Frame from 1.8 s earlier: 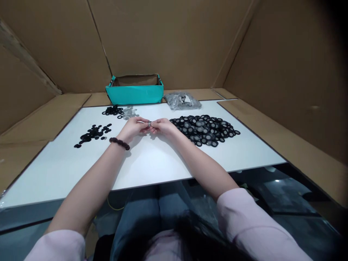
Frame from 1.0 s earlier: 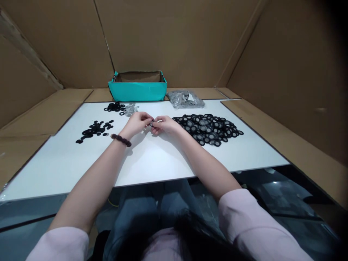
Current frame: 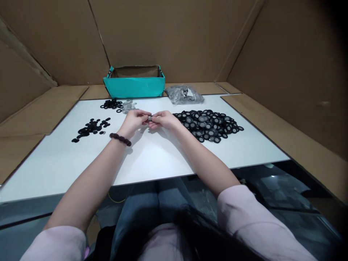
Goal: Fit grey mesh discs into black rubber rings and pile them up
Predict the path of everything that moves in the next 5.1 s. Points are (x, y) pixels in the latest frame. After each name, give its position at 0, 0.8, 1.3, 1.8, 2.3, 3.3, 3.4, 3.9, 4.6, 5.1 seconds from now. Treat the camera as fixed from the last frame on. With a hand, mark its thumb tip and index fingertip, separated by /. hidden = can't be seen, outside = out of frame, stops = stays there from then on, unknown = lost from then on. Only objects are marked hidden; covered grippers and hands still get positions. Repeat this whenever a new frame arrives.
black rubber ring with grey mesh disc: (150, 118) (150, 120) (152, 118) (151, 119) (152, 116) (151, 113) (151, 113) (176, 111) hidden hidden
left hand: (149, 117)/(151, 115) (151, 120)/(150, 120) (151, 117)/(152, 117) (151, 118)/(151, 118) (151, 117)/(152, 117) (150, 116)/(151, 109) (150, 116)/(151, 111) (124, 114)/(124, 111) (120, 105)/(119, 104) (138, 109)/(139, 110)
right hand: (151, 119)/(151, 120) (150, 122)/(151, 124) (151, 118)/(153, 120) (150, 119)/(152, 120) (152, 117)/(153, 120) (152, 114)/(153, 114) (152, 114)/(152, 112) (179, 108)/(174, 108) (174, 95)/(171, 98) (154, 112)/(155, 115)

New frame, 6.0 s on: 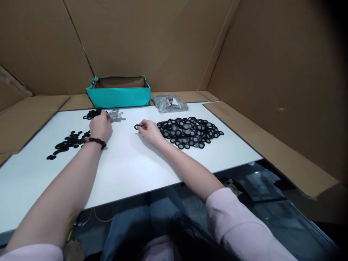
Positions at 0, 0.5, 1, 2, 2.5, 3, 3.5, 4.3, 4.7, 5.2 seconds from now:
grey mesh disc: hidden (111, 114) (134, 125) (138, 127) stops
left hand: (109, 119)/(110, 118) (111, 118)/(113, 117) (136, 125)/(137, 123) (139, 128)/(138, 129) (138, 125)/(136, 127) (140, 125)/(139, 128) (139, 126)/(141, 124) (140, 127)/(138, 128) (139, 126)/(141, 126) (139, 127)/(139, 129)

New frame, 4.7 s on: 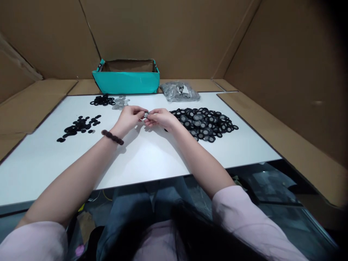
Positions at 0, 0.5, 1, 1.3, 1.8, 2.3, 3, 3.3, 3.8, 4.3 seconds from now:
right hand: (146, 117)/(146, 118) (148, 116)/(148, 117) (146, 115)/(147, 116) (145, 116)/(147, 117) (149, 114)/(149, 116) (146, 116)/(148, 117) (150, 116)/(151, 119) (150, 116)/(152, 119) (150, 116)/(153, 119) (148, 113)/(148, 117)

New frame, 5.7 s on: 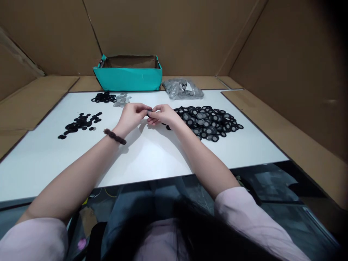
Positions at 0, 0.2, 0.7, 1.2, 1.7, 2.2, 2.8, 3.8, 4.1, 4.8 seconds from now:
black rubber ring: (149, 112) (150, 113) (150, 111) (150, 113) (151, 112) (148, 108) (162, 107) hidden hidden hidden
grey mesh disc: (149, 112) (150, 113) (150, 112) (150, 113) (151, 112) (148, 108) (162, 107) hidden hidden hidden
black rubber ring: hidden hidden hidden hidden hidden hidden hidden hidden (116, 97) (140, 116)
left hand: (148, 111)/(152, 110) (150, 112)/(150, 113) (150, 110)/(149, 111) (150, 112)/(149, 114) (150, 112)/(150, 113) (147, 110)/(146, 106) (117, 104)/(116, 98) (106, 107)/(103, 105) (120, 101)/(120, 100) (117, 105)/(117, 104)
right hand: (147, 113)/(150, 114) (148, 113)/(152, 114) (149, 112)/(151, 115) (148, 114)/(150, 116) (149, 114)/(152, 115) (148, 109)/(148, 105) (166, 104)/(162, 104) (164, 94)/(161, 98) (143, 116)/(139, 110) (139, 118)/(139, 119)

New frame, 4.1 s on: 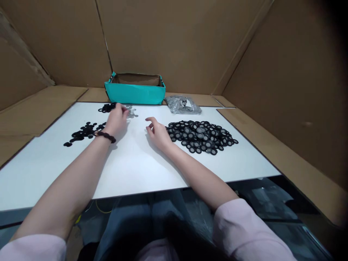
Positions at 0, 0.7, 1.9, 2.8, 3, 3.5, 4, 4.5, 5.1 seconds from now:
black rubber ring: (125, 109) (145, 127) (151, 122) (152, 126) stops
grey mesh disc: hidden hidden (149, 121) (151, 126) (152, 127) stops
left hand: (128, 113)/(128, 111) (124, 116)/(123, 115) (148, 121)/(149, 120) (150, 124)/(149, 127) (152, 125)/(151, 130) (151, 126)/(155, 124) (154, 127)/(153, 129) (156, 125)/(155, 128) (153, 125)/(155, 124)
right hand: (148, 127)/(145, 122) (144, 129)/(144, 131) (150, 121)/(152, 126) (153, 127)/(154, 128) (154, 126)/(154, 127) (153, 128)/(154, 130) (152, 129)/(154, 130) (156, 126)/(157, 127) (154, 125)/(156, 126)

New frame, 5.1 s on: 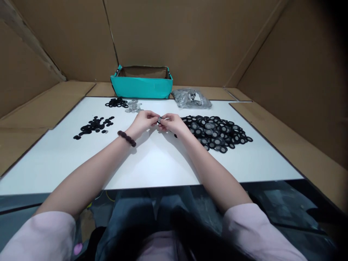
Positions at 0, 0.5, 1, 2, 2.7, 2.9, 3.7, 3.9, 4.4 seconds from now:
right hand: (159, 120)/(161, 121) (161, 120)/(161, 121) (159, 120)/(161, 123) (159, 121)/(161, 122) (160, 121)/(161, 121) (160, 121)/(161, 123) (160, 117)/(161, 113) (159, 118)/(161, 114) (160, 118)/(161, 121)

